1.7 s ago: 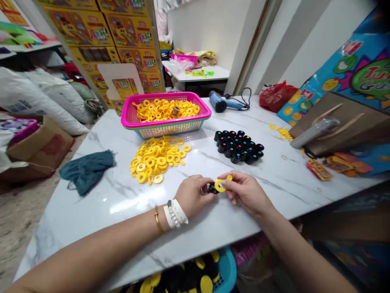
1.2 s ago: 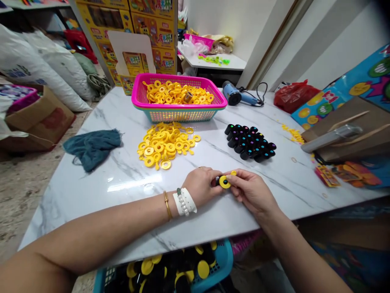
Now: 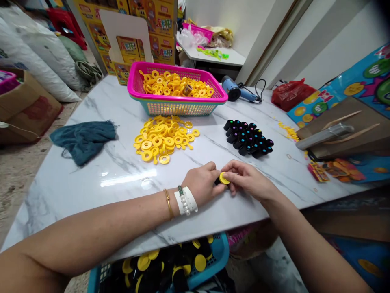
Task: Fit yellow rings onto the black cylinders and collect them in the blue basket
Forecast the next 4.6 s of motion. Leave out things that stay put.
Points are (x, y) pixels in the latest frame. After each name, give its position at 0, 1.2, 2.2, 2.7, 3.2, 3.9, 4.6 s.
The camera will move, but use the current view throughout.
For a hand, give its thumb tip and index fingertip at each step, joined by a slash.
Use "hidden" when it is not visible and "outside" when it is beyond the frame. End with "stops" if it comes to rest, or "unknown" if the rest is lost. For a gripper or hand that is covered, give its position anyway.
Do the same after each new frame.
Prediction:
black cylinder: hidden hidden hidden hidden (245, 144) (236, 164) (228, 166)
yellow ring with cap: hidden hidden (229, 166) (246, 171) (260, 166) (253, 175) (236, 166)
left hand: (225, 183)/(222, 179) (182, 139)/(183, 140) (205, 153)/(209, 151) (239, 170)/(235, 166) (247, 151)/(246, 148) (233, 166)/(233, 170) (233, 174)/(233, 166)
right hand: (222, 173)/(224, 173) (200, 158)/(191, 146) (232, 172)/(230, 171) (246, 174)/(244, 171) (260, 164)/(259, 164) (257, 170)/(257, 173) (238, 160)/(240, 164)

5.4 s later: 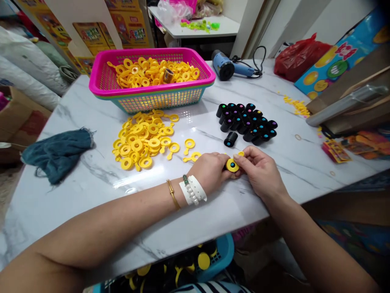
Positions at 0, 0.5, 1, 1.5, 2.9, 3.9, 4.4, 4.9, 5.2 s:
left hand: (237, 173)/(229, 170) (236, 163)/(232, 170) (235, 177)/(232, 168) (235, 177)/(229, 166) (237, 173)/(233, 168) (233, 178)/(233, 171) (237, 177)/(229, 172) (243, 180)/(236, 176) (241, 178)/(235, 178)
right hand: (233, 156)/(241, 161) (233, 156)/(241, 160) (237, 158)/(240, 166) (235, 169)/(236, 165) (231, 159)/(242, 162) (233, 162)/(244, 168) (232, 165)/(243, 169) stops

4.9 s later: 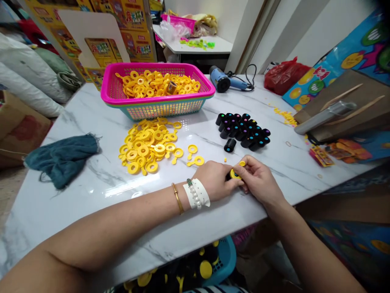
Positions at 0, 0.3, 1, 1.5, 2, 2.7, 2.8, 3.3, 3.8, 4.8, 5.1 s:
black cylinder: (230, 175) (229, 172) (229, 181) (232, 181) (232, 183) (226, 181) (224, 183) (223, 181) (223, 190) hidden hidden
yellow ring with cap: (235, 173) (234, 171) (232, 183) (238, 181) (231, 182) (233, 181) (231, 182) (231, 183) (222, 200) hidden hidden
left hand: (244, 182)/(236, 179) (242, 180)/(236, 181) (235, 188)/(228, 181) (237, 191)/(228, 180) (243, 190)/(228, 184) (236, 191)/(232, 181) (236, 192)/(234, 183) (226, 189)/(228, 182) (211, 177)/(221, 176) (177, 205)/(179, 195) (173, 195)/(172, 190)
right hand: (234, 166)/(240, 171) (234, 165)/(241, 172) (233, 173)/(242, 178) (236, 173)/(248, 180) (233, 175)/(242, 181) (241, 170)/(242, 178) (232, 179)/(239, 178) (230, 197)/(238, 190) (223, 206)/(230, 198) (275, 208)/(274, 208) (251, 223)/(251, 221)

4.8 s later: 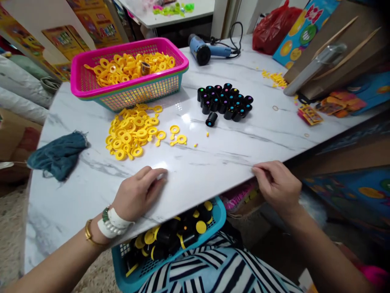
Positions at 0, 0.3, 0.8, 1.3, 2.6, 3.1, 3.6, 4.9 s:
black cylinder: (211, 119) (211, 119) (211, 119) (211, 119) (211, 119) (211, 119) (211, 119) (216, 137)
left hand: (163, 180)/(165, 173) (156, 172)/(158, 168) (166, 172)/(169, 172) (197, 146)/(197, 147) (214, 164)/(215, 164) (185, 145)/(185, 147) (203, 165)/(205, 167) (198, 171)/(198, 168)
right hand: (255, 171)/(254, 171) (240, 189)/(240, 188) (235, 197)/(232, 200) (214, 138)/(214, 139) (230, 172)/(222, 170) (228, 153)/(222, 147) (243, 167)/(244, 165) (220, 141)/(215, 134)

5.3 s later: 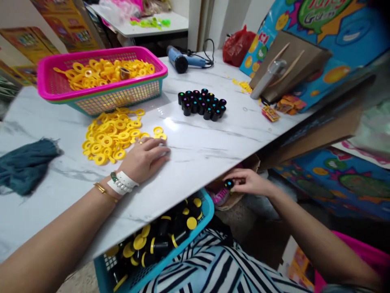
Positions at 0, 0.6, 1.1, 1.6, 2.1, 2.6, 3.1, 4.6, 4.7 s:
black cylinder: (230, 184) (231, 187) (233, 190) (229, 180) (233, 178) (235, 177) (214, 175) (163, 164) (167, 167)
yellow ring with cap: (158, 131) (158, 131) (158, 131) (158, 131) (158, 131) (158, 131) (158, 131) (189, 201) (186, 198)
left hand: (167, 159)/(170, 152) (168, 159)/(171, 152) (167, 159)/(170, 153) (164, 161)/(168, 154) (165, 160)/(168, 153) (165, 160)/(168, 154) (165, 167)/(167, 157) (166, 169)/(163, 163) (170, 173)/(167, 167)

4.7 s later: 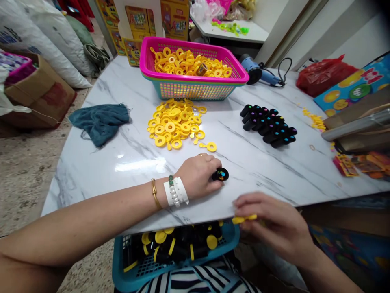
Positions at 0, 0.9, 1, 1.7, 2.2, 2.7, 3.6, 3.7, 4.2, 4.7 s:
black cylinder: (220, 174) (220, 174) (219, 175) (219, 172) (219, 177) (245, 245) hidden hidden hidden hidden
yellow ring with cap: (239, 220) (225, 174) (225, 175) (222, 169) (226, 175) (245, 247) hidden hidden hidden hidden
black cylinder: hidden hidden hidden hidden hidden hidden (286, 139) (282, 146) (217, 170) (218, 172)
yellow ring with cap: (211, 146) (211, 146) (211, 146) (211, 146) (211, 146) (211, 146) (211, 146) (211, 146) (211, 146) (235, 166)
left hand: (220, 181)/(217, 173) (221, 182)/(216, 176) (222, 181)/(215, 176) (231, 182)/(222, 174) (225, 184)/(224, 179) (219, 198)/(220, 183) (218, 184)/(220, 181) (219, 184)/(220, 181) (216, 179)/(220, 170) (221, 185)/(218, 175)
right hand: (243, 222)/(234, 217) (225, 165)/(230, 170) (224, 164)/(230, 169) (223, 165)/(227, 162) (221, 175)/(226, 171) (238, 249)/(236, 238) (280, 142)/(287, 136) (279, 148)/(286, 142) (234, 153)/(226, 147) (230, 164)/(234, 163)

